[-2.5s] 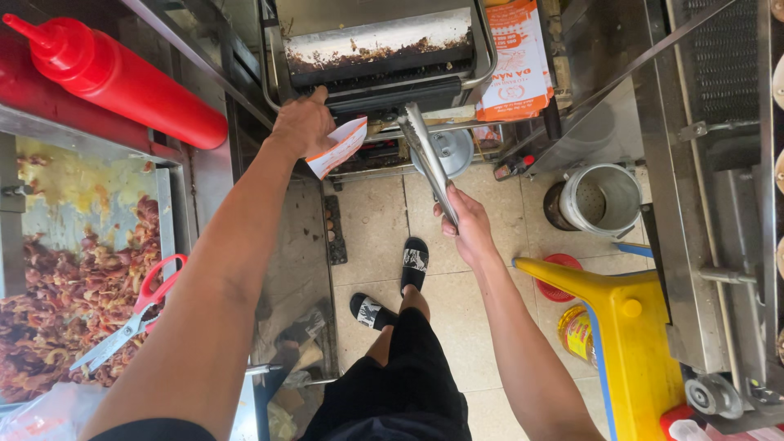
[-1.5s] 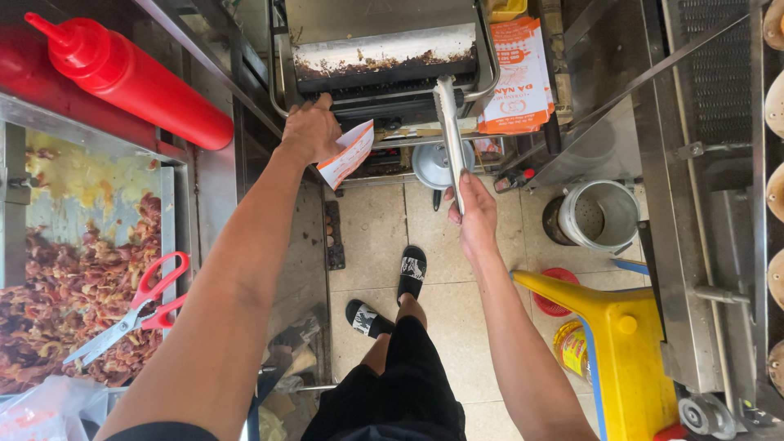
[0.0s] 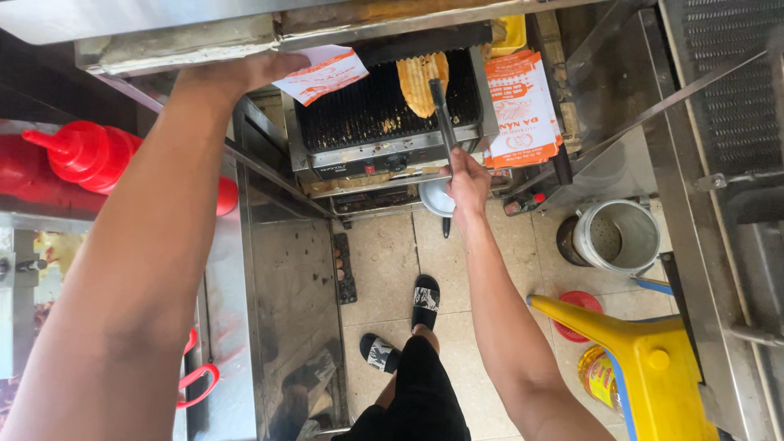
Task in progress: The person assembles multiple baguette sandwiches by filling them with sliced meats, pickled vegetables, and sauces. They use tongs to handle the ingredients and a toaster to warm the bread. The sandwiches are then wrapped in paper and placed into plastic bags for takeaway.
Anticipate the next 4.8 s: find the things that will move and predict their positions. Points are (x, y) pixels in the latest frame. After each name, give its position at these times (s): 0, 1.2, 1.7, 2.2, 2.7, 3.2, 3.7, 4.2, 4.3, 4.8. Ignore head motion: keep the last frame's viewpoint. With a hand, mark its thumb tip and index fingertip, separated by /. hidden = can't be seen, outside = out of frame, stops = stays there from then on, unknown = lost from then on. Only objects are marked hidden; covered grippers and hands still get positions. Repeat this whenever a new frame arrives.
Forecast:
metal tongs: (445, 123) (419, 280) (236, 417) outside outside (105, 396) stops
orange and white paper sleeve: (321, 74) (318, 272) outside outside outside outside outside outside outside outside
toasted flattened sandwich: (421, 83) (340, 262) outside outside outside outside outside outside outside outside
sandwich press lid: (294, 31) outside stops
left hand: (299, 66)/(278, 22) (324, 255)/(327, 231) outside outside outside outside outside outside outside outside
right hand: (455, 151)/(450, 150) (472, 318)/(452, 297) outside outside outside outside/(97, 419) outside outside outside outside

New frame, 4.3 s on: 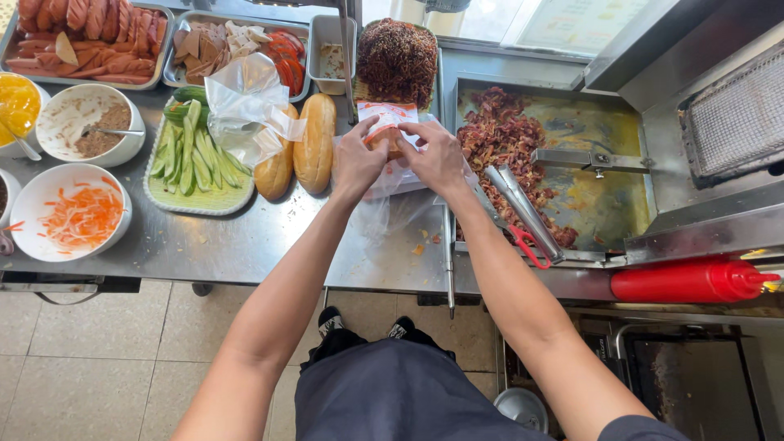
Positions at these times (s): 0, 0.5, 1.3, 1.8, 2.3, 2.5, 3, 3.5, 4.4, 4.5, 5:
orange and white paper sleeve: (387, 125) (381, 122) (399, 156) (455, 206) (416, 229) (416, 173) (388, 147) (459, 223) outside outside outside
toasted flattened sandwich: (387, 145) (388, 167) (389, 200) (457, 260) (463, 278) (417, 208) hidden hidden hidden hidden hidden
clear plastic bag: (392, 186) (392, 186) (392, 186) (392, 186) (415, 166) (414, 167) (384, 165) (442, 226) outside outside hidden
paper-wrapped sandwich: (412, 172) (412, 172) (412, 172) (412, 172) (412, 172) (412, 172) (372, 186) (391, 267) hidden hidden hidden
left hand: (386, 138)/(379, 113) (378, 123)/(375, 129) (376, 177)/(379, 190) (398, 227)/(364, 207) (348, 165)/(342, 158) (369, 149)/(356, 143) (363, 155)/(309, 84) (441, 134)/(418, 37) outside outside outside
right hand: (398, 138)/(402, 123) (391, 127)/(392, 125) (420, 179)/(412, 175) (477, 216)/(462, 208) (449, 227)/(428, 224) (441, 184)/(429, 173) (424, 189)/(468, 163) (600, 232)/(583, 225) outside outside outside

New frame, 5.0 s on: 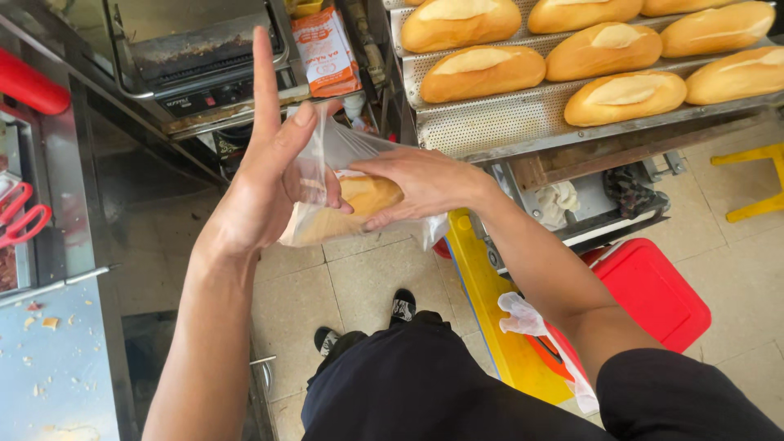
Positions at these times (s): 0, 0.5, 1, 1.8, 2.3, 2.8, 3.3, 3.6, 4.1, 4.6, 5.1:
orange and white paper sleeve: (332, 194) (351, 178) hidden hidden hidden hidden hidden hidden hidden hidden hidden
clear plastic bag: (355, 184) (357, 184) (355, 190) (306, 177) (115, 250) outside outside outside outside outside outside
plain baguette roll: (361, 194) (352, 201) (357, 218) (299, 221) (62, 343) outside outside outside outside outside outside
plain baguette roll: (481, 74) (453, 81) (340, 162) (267, 172) outside outside outside outside outside outside hidden
plain baguette roll: (461, 22) (461, 22) (461, 22) (436, 61) (361, 92) outside outside outside outside outside hidden
left hand: (302, 114)/(252, 38) (274, 121)/(232, 39) (266, 132)/(238, 37) (98, 110)/(64, 48) outside outside outside outside outside outside outside
right hand: (367, 226)/(350, 167) (472, 116)/(486, 55) (348, 202)/(334, 125) (409, 76)/(411, 57) (389, 112)/(399, 54) (81, 298)/(45, 243) outside outside outside outside outside

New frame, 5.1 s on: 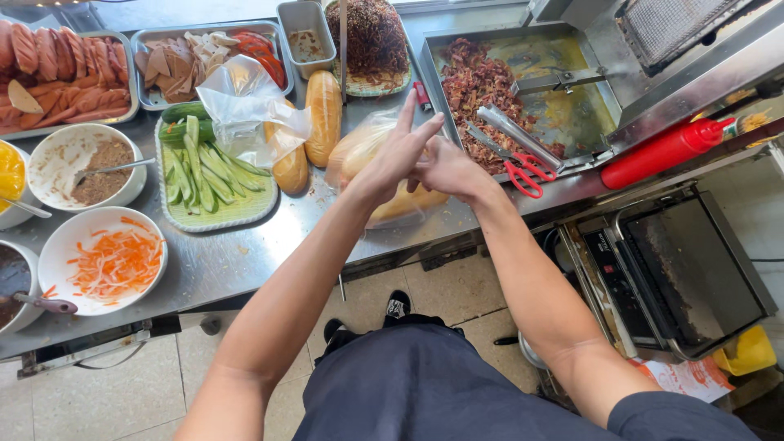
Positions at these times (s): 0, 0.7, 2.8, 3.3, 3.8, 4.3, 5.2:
clear plastic bag: (380, 165) (408, 166) hidden hidden hidden (377, 125) (361, 131)
clear plastic bag: (251, 108) (251, 108) (251, 108) (233, 82) (208, 116) (199, 172) (235, 200)
plain baguette roll: (404, 202) hidden hidden hidden hidden (365, 135) (344, 142)
left hand: (437, 120)/(407, 90) (407, 137)/(383, 84) (350, 170)/(349, 163) (239, 99)/(209, 83) (172, 128)/(177, 127) (156, 181)/(168, 167) (207, 201)/(208, 191)
right hand: (407, 164)/(406, 162) (408, 127)/(406, 116) unknown

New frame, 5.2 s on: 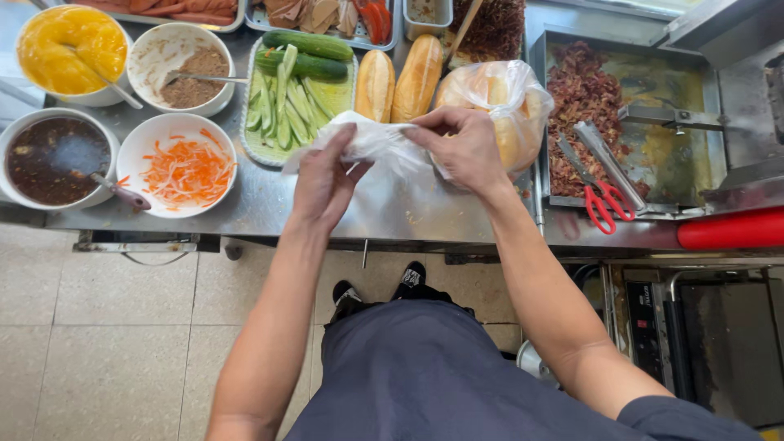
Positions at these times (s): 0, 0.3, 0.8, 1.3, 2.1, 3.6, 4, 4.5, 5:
clear plastic bag: (500, 113) (500, 113) (500, 113) (519, 127) stops
clear plastic bag: (368, 149) (390, 137) (403, 131) (453, 126) (461, 118) (447, 157) (444, 154) (447, 148) (407, 143)
plain baguette roll: hidden hidden hidden hidden hidden (528, 110) (540, 105) (536, 145) (424, 133)
plain baguette roll: hidden hidden hidden (522, 124) (544, 96) (438, 189) (436, 180) (445, 177) (431, 174)
left hand: (350, 143)/(354, 134) (302, 96)/(301, 103) (324, 120)/(308, 113) (423, 107)/(420, 94) (442, 83)/(419, 95) (435, 136)/(424, 117) (422, 137)/(421, 116) (446, 135)/(416, 101) (426, 117)/(398, 86)
right hand: (409, 135)/(415, 128) (492, 159)/(503, 143) (529, 105)/(536, 76) (525, 148)/(557, 126) (547, 134)/(589, 83) (515, 134)/(550, 109) (535, 126)/(567, 92) (563, 170)/(554, 120) (445, 154)/(446, 137)

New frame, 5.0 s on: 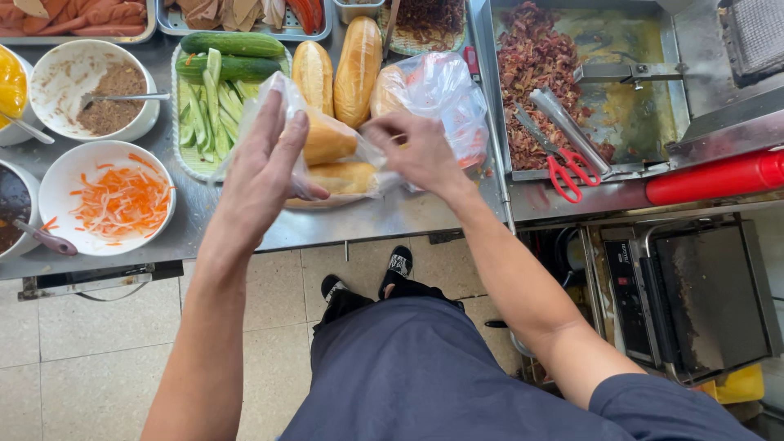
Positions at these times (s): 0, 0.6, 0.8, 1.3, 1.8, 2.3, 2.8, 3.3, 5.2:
orange and white paper sleeve: (447, 108) (447, 108) (447, 108) (447, 108) (447, 108) (447, 108) (512, 142) hidden hidden
clear plastic bag: (435, 108) (435, 108) (435, 108) (435, 108) (435, 108) (433, 114) (515, 120) (443, 87) hidden
clear plastic bag: (312, 147) (315, 138) (271, 140) (284, 156) (379, 178) (303, 169) (323, 172) (498, 179) hidden
plain baguette roll: (388, 93) (471, 100) (398, 143) (319, 201) hidden hidden hidden hidden hidden
plain baguette roll: (321, 137) (321, 131) (321, 138) (284, 160) hidden hidden hidden hidden hidden
paper-wrapped sandwich: (448, 161) (448, 161) (448, 161) (448, 161) (448, 161) (448, 161) (523, 174) hidden hidden
left hand: (310, 122)/(287, 86) (303, 121)/(272, 76) (315, 131)/(283, 87) (193, 111)/(178, 108) (393, 134)/(392, 104) (327, 115)/(326, 111) (387, 157)/(362, 149) (537, 98)/(557, 101) outside
right hand: (369, 148)/(372, 128) (466, 118)/(492, 90) (427, 170)/(431, 122) (384, 165)/(371, 151) (384, 119)/(403, 103) (457, 150)/(464, 126) outside/(578, 6) (606, 18)/(578, 38) unknown

